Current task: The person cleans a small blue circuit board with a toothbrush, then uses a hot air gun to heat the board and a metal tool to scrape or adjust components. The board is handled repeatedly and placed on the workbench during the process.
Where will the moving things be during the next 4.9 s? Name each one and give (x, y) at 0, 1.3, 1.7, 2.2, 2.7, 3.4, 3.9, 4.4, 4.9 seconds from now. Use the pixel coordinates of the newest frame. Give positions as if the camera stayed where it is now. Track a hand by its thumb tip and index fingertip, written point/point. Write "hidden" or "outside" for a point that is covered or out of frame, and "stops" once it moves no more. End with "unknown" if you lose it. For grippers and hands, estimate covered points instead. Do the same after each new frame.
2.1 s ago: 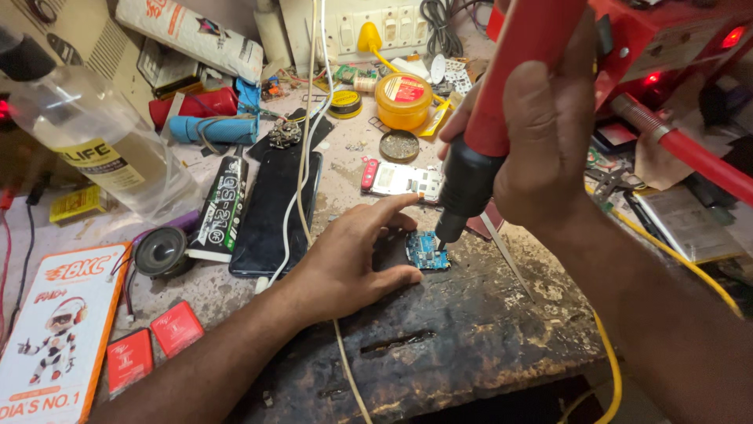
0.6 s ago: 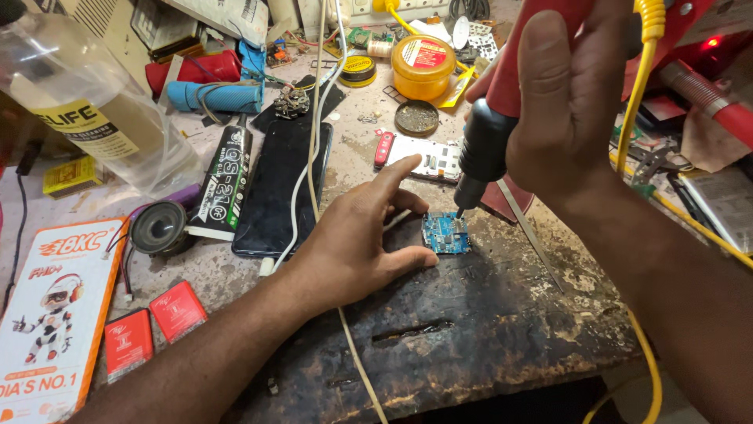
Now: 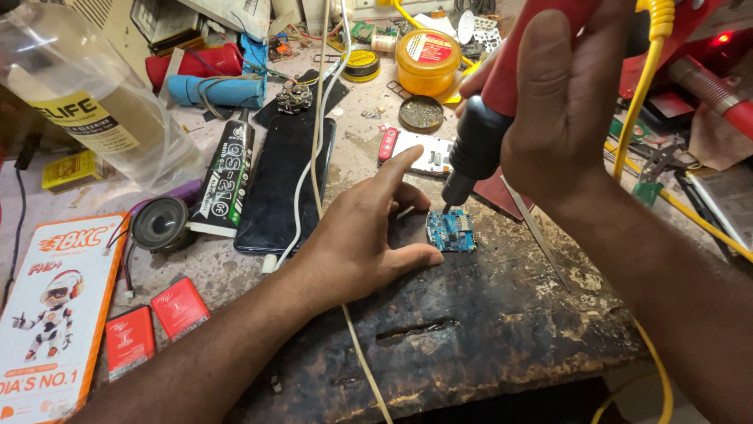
red and black hot air gun: (504, 86) (500, 89) (495, 95) (494, 102) (494, 104) (494, 102) (494, 92) (493, 91) (490, 111)
left hand: (439, 264)/(421, 148) (439, 265)/(420, 141) (438, 259)/(422, 141) (446, 271)/(422, 143) (443, 273)/(425, 143) (441, 268)/(420, 143) (437, 266)/(418, 144) (439, 268)/(409, 136) (444, 282)/(402, 129)
right hand: (550, 48)/(548, 4) (556, 56)/(544, 11) (541, 56)/(536, 10) (537, 60)/(527, 21) (541, 64)/(523, 32) (540, 54)/(524, 33) (541, 43)/(533, 12) (540, 49)/(533, 9) (545, 74)/(520, 40)

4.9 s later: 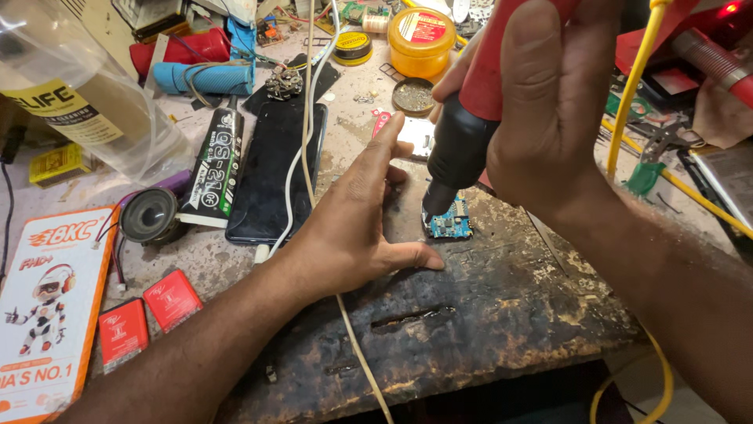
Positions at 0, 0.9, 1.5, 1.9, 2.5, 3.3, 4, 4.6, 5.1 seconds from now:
left hand: (442, 270)/(396, 114) (439, 253)/(407, 120) (436, 249)/(410, 120) (434, 248)/(408, 120) (429, 247)/(412, 118) (426, 240)/(411, 119) (424, 245)/(405, 124) (427, 250)/(410, 121) (430, 250)/(408, 128)
right hand: (541, 50)/(515, 16) (521, 35)/(505, 28) (523, 39)/(500, 37) (518, 39)/(496, 60) (528, 37)/(502, 42) (531, 46)/(483, 69) (524, 45)/(482, 77) (524, 16)/(487, 76) (532, 33)/(501, 85)

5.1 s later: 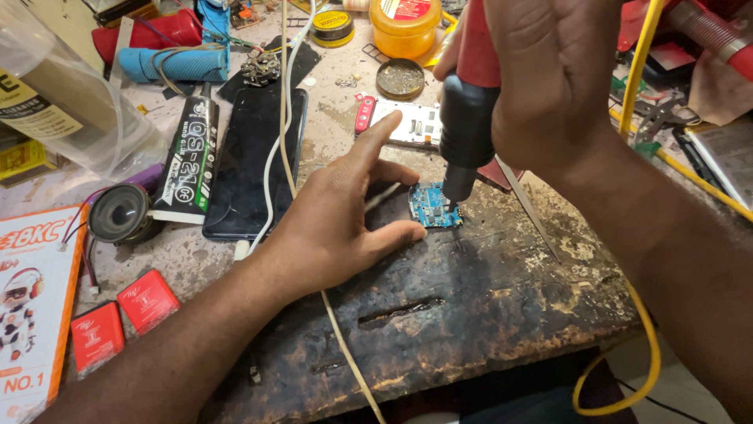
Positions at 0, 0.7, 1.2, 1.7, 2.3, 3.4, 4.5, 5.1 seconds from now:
red and black hot air gun: (478, 65) (481, 60) (539, 27) (519, 41) (510, 41) (534, 23) (529, 34) (547, 15)
left hand: (421, 239)/(395, 114) (423, 239)/(397, 113) (416, 229)/(407, 100) (415, 229)/(403, 99) (421, 228)/(397, 109) (429, 223)/(403, 102) (418, 233)/(409, 98) (418, 237)/(407, 100)
right hand: (521, 6)/(489, 65) (527, 0)/(487, 50) outside (587, 11)/outside (566, 7)/(520, 26) outside/(539, 4) (576, 3)/(549, 11) outside

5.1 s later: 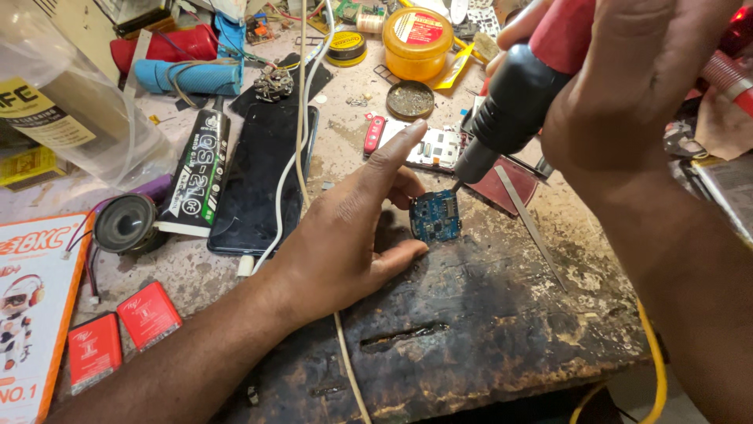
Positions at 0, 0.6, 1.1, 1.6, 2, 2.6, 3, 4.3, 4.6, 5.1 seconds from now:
red and black hot air gun: (558, 45) (546, 62) (533, 74) (521, 81) (518, 83) (533, 70) (518, 78) (498, 97) (503, 90) (519, 73)
left hand: (421, 255)/(416, 120) (422, 249)/(412, 116) (420, 251)/(408, 114) (419, 249)/(408, 111) (422, 250)/(414, 111) (431, 253)/(420, 136) (431, 253)/(410, 121) (433, 264)/(429, 144) (434, 272)/(431, 157) (432, 263)/(425, 134)
right hand: (604, 19)/(578, 17) (599, 31)/(572, 19) (595, 34)/(572, 10) (591, 36)/(568, 2) (582, 43)/outside (596, 28)/(552, 37) (578, 27)/(536, 56) (558, 45)/(522, 45) (562, 31)/(521, 49) (575, 21)/(535, 37)

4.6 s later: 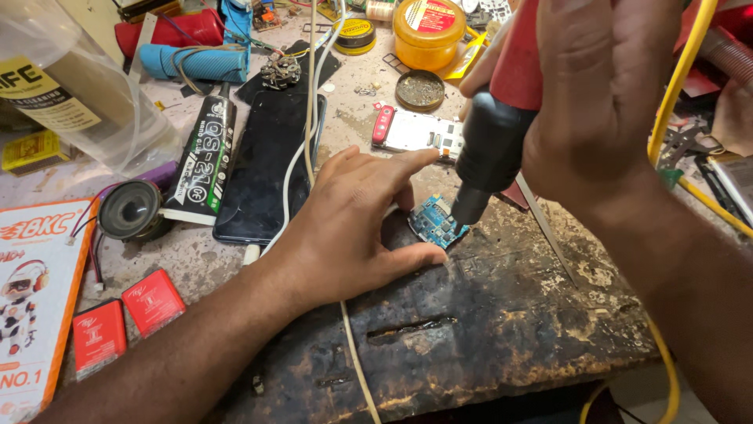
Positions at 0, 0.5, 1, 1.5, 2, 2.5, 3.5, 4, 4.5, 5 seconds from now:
small blue circuit board: (438, 223) (438, 222) (433, 227) (436, 224) (433, 228) (428, 228) (415, 216) (416, 217) (421, 217) (425, 218)
red and black hot air gun: (515, 80) (532, 64) (538, 59) (544, 58) (541, 62) (544, 60) (537, 61) (524, 71) stops
left hand: (438, 266)/(439, 149) (437, 257)/(433, 125) (457, 286)/(427, 129) (456, 282)/(417, 115) (452, 291)/(418, 118) (447, 271)/(430, 123) (434, 258)/(416, 167) (404, 257)/(413, 130) (419, 259)/(427, 147) (416, 254)/(418, 180)
right hand: (580, 19)/(536, 39) (594, 9)/(550, 26) (611, 24)/(568, 28) (618, 33)/(585, 9) (611, 33)/outside (616, 34)/outside (614, 28)/outside (594, 38)/outside (595, 32)/outside (599, 25)/(571, 9)

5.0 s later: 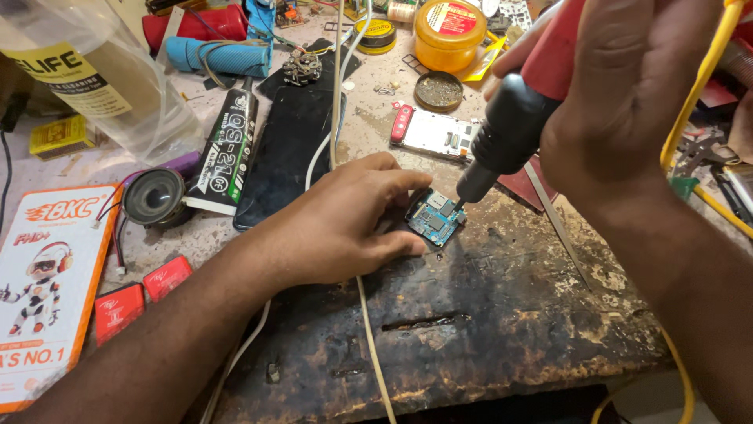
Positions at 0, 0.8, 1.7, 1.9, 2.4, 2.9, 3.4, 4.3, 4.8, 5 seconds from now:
small blue circuit board: (435, 218) (447, 224) (437, 221) (436, 218) (436, 214) (432, 215) (444, 242) (452, 265) stops
red and black hot air gun: (545, 73) (592, 51) outside outside outside outside outside hidden hidden hidden
metal tweezers: (557, 221) (557, 221) (557, 221) (557, 221) (557, 221) (548, 213) (575, 215) (531, 295) (527, 294) (533, 288)
left hand: (425, 253)/(430, 180) (444, 262)/(424, 200) (431, 260)/(415, 200) (429, 248)/(422, 191) (425, 215)/(428, 186) (435, 247)/(444, 182) (453, 281)/(439, 212) (468, 308)/(440, 238) (464, 313)/(434, 245) (464, 311)/(440, 240)
right hand: (621, 31)/(592, 16) (621, 52)/(604, 13) unknown

